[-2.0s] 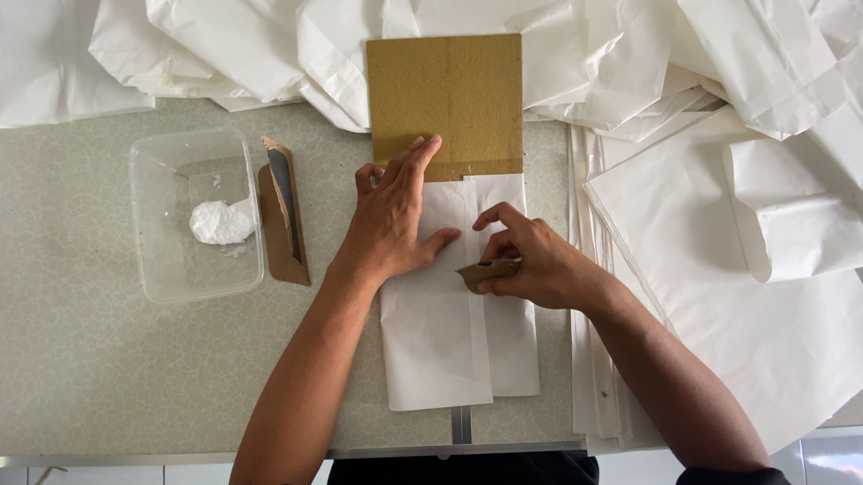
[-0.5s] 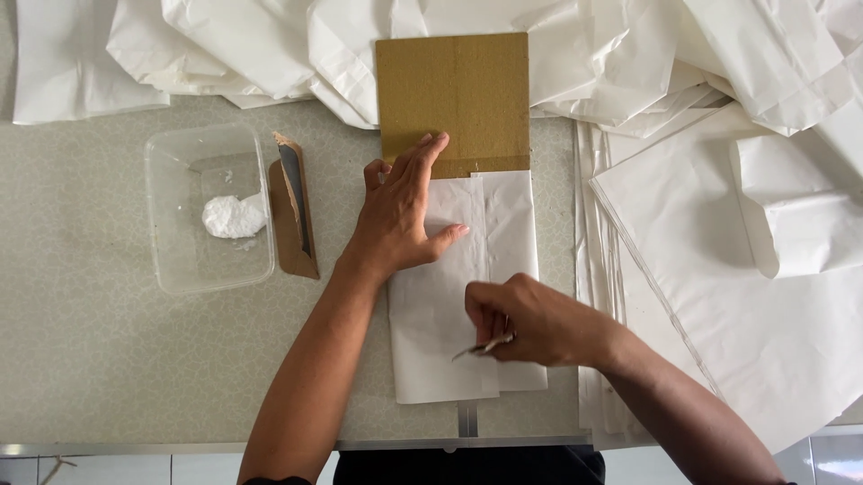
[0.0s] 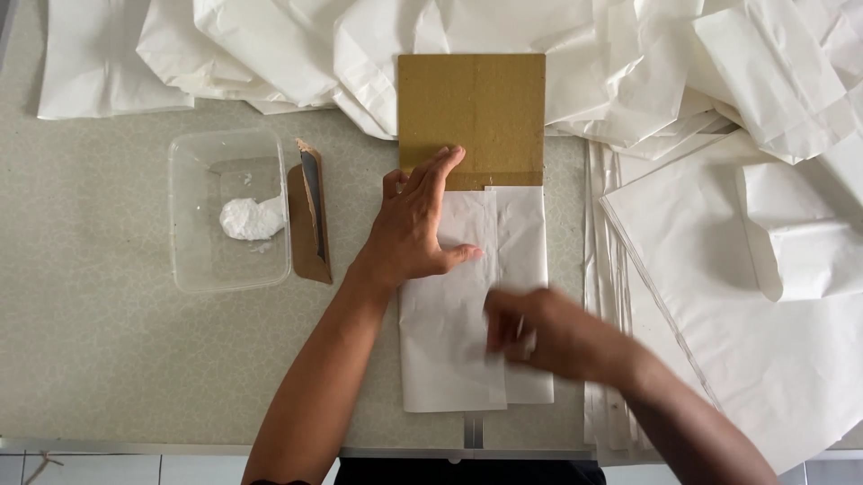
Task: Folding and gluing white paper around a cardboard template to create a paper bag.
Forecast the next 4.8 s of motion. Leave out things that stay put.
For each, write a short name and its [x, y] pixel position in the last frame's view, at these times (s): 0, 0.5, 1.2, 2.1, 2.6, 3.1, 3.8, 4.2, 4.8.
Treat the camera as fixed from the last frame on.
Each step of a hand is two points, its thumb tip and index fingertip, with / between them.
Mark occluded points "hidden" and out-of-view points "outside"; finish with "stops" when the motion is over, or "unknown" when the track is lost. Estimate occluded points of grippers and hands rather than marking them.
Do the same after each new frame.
golden-brown cardboard template: [472, 121] [472, 121] [472, 121] [472, 121] [472, 121] [471, 120] [492, 86] [471, 128] [443, 92]
white paper sleeve with glued seam: [475, 299] [475, 299] [475, 299] [475, 299] [475, 299] [478, 298] [506, 314] [491, 327] [496, 303]
small rounded cardboard glue spreader: [510, 344] [493, 191] [502, 171] [462, 157] [329, 227] stops
left hand: [476, 257]/[459, 157] [470, 265]/[455, 157] [477, 277]/[453, 154] [480, 270]/[450, 168] [450, 197]/[451, 153] [443, 186]/[433, 207] [370, 178]/[387, 163] [442, 201]/[433, 173] [417, 192]/[397, 156]
right hand: [503, 363]/[492, 336] [500, 209]/[507, 174] [512, 196]/[512, 149] [472, 163]/[478, 142] [408, 210]/[388, 200] [526, 148]/[557, 143] [576, 141]/[564, 122] [549, 173]/[538, 126] [508, 195]/[511, 142]

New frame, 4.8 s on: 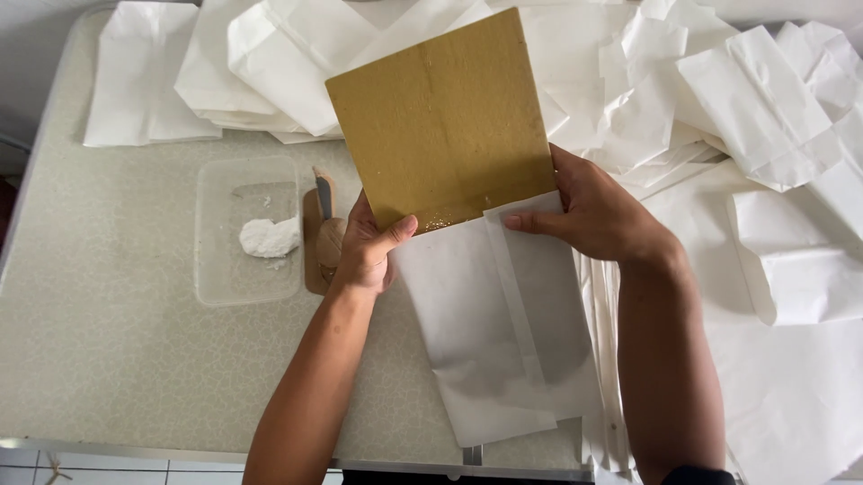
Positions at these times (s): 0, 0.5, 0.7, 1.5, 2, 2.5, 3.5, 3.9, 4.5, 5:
golden-brown cardboard template: [445, 127] [362, 195] [339, 252] [485, 440] [484, 430] [483, 422] [497, 427] stops
white paper sleeve with glued seam: [496, 321] [534, 303] [552, 338] [508, 252] [498, 270] [494, 260] [509, 256] [502, 271] stops
small rounded cardboard glue spreader: [332, 245] [332, 245] [332, 245] [332, 245] [332, 245] [332, 245] [332, 245] [332, 245] [330, 249] [350, 230]
left hand: [422, 216]/[403, 183] [388, 220]/[407, 183] [400, 211]/[429, 188] [451, 242]/[449, 220] [436, 251]/[430, 229] [443, 225]/[419, 204] [454, 228]/[432, 203] [479, 246]/[473, 202] [501, 270]/[503, 231] [495, 256]/[486, 249]
right hand: [504, 218]/[508, 170] [514, 195]/[519, 188] [487, 193]/[493, 211] [392, 420]/[407, 368] [519, 173]/[523, 164] [523, 176]/[527, 170] [515, 170]/[507, 165] [523, 205]/[517, 203] [357, 258]/[325, 222] [396, 240]/[390, 228]

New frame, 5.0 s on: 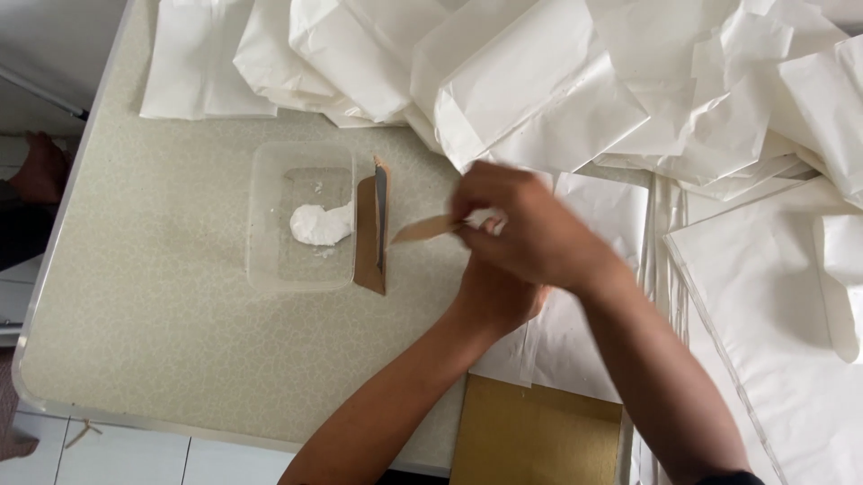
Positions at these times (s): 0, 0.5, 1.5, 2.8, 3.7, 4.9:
small rounded cardboard glue spreader: [425, 229] [615, 139] [604, 190] [555, 189] [560, 185] [454, 195]
left hand: [547, 260]/[537, 251] [567, 219]/[557, 224] [564, 256]/[567, 232] [575, 276]/[570, 241] [576, 276]/[570, 241] [557, 264]/[562, 221]
right hand: [456, 237]/[452, 225] [643, 160]/[654, 147] [611, 196]/[606, 160] [556, 204]/[555, 187] [554, 196]/[556, 182] [485, 222]/[470, 225]

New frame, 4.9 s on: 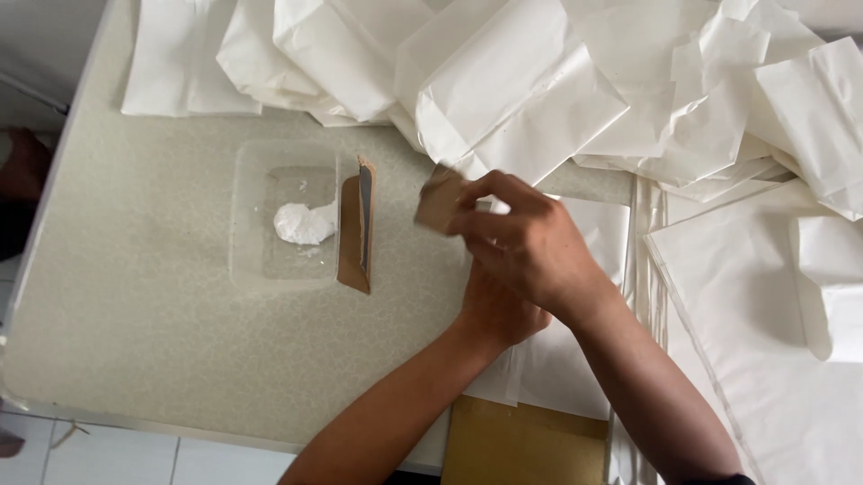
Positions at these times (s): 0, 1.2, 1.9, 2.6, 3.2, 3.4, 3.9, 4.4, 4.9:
white paper sleeve with glued seam: [553, 323] [545, 306] stops
small rounded cardboard glue spreader: [440, 199] [402, 211] stops
left hand: [541, 268]/[546, 226] [552, 279]/[533, 220] [532, 246]/[514, 258] [504, 234]/[505, 204] [514, 233]/[506, 234] [504, 224]/[511, 221] [505, 226]/[509, 203] [519, 248]/[517, 236] [520, 261]/[522, 243]
right hand: [468, 227]/[453, 230] [544, 212]/[545, 199] [539, 209]/[540, 197] [544, 206]/[542, 195] [562, 172]/[557, 195] [550, 188]/[546, 189] [546, 196]/[545, 193] [539, 206]/[542, 164] [530, 207]/[554, 215]

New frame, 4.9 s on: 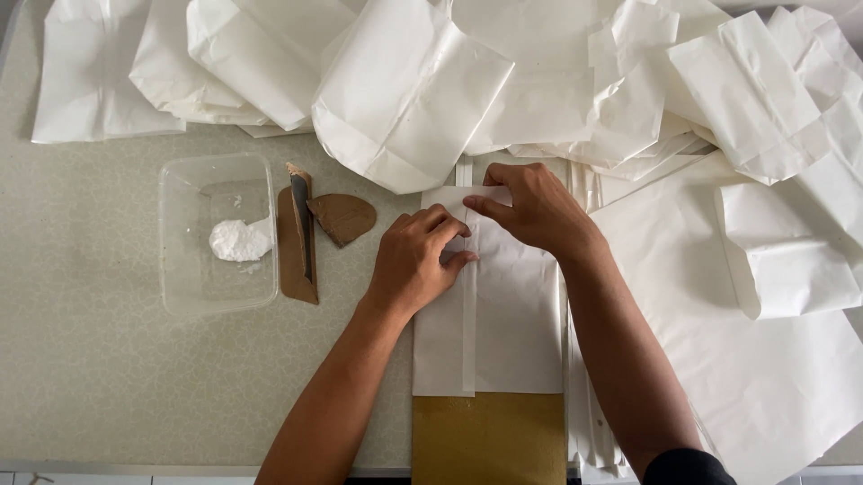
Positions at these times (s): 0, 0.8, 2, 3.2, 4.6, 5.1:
white paper sleeve with glued seam: [488, 291] [488, 285] [489, 274] [488, 271] stops
left hand: [466, 252]/[464, 234] [471, 247]/[455, 243] [467, 276]/[448, 268] [483, 283]/[450, 236] [482, 295]/[475, 273] [460, 270]/[468, 265]
right hand: [469, 198]/[495, 204] [475, 199]/[504, 208] [492, 220]/[471, 208] [493, 258]/[476, 235] [481, 250]/[505, 265] [355, 235]/[354, 208]

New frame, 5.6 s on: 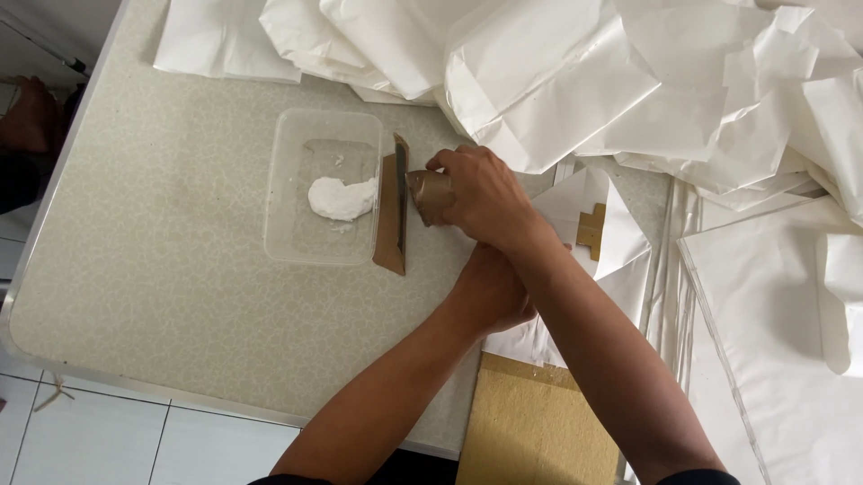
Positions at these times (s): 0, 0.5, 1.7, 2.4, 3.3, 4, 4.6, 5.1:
white paper sleeve with glued seam: [577, 272] [577, 272] [577, 272] [572, 282] [570, 294] [570, 292] [563, 286] [585, 289]
small rounded cardboard glue spreader: [430, 195] [347, 183] [583, 290] [561, 316] [582, 280] [583, 284] [571, 290] [335, 242]
left hand: [528, 276]/[535, 272] [549, 267]/[552, 263] [539, 266]/[558, 259] [530, 267]/[554, 267] stops
right hand: [443, 217]/[434, 170] [360, 188]/[352, 172] [590, 290]/[578, 285] [566, 315]/[555, 308] [557, 284]/[579, 269] [560, 294]/[594, 268] [563, 312]/[587, 274] [349, 244]/[334, 240]

